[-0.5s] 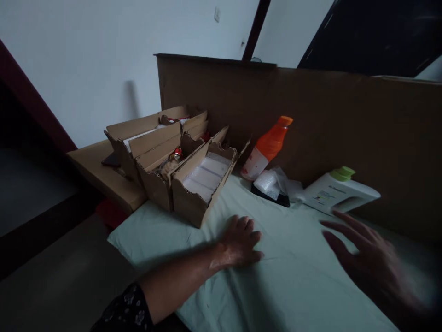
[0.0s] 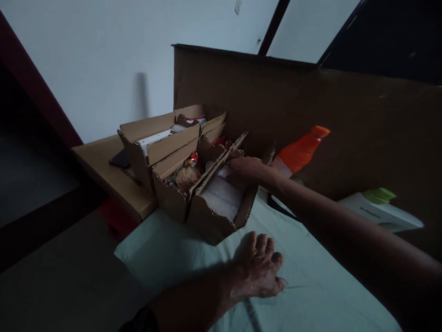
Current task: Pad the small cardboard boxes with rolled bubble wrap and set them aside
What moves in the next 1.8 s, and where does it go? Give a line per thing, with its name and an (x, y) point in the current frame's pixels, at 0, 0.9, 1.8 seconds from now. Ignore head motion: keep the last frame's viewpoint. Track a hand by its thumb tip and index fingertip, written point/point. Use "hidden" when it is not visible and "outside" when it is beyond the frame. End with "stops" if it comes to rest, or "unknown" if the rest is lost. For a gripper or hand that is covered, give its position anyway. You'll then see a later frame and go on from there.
translucent bubble wrap sheet: (222, 193) (338, 249) (336, 209)
left hand: (288, 281)/(275, 257) (267, 224)/(285, 238) (314, 220)/(298, 200)
right hand: (231, 176)/(232, 172) (357, 237)/(352, 239) unknown

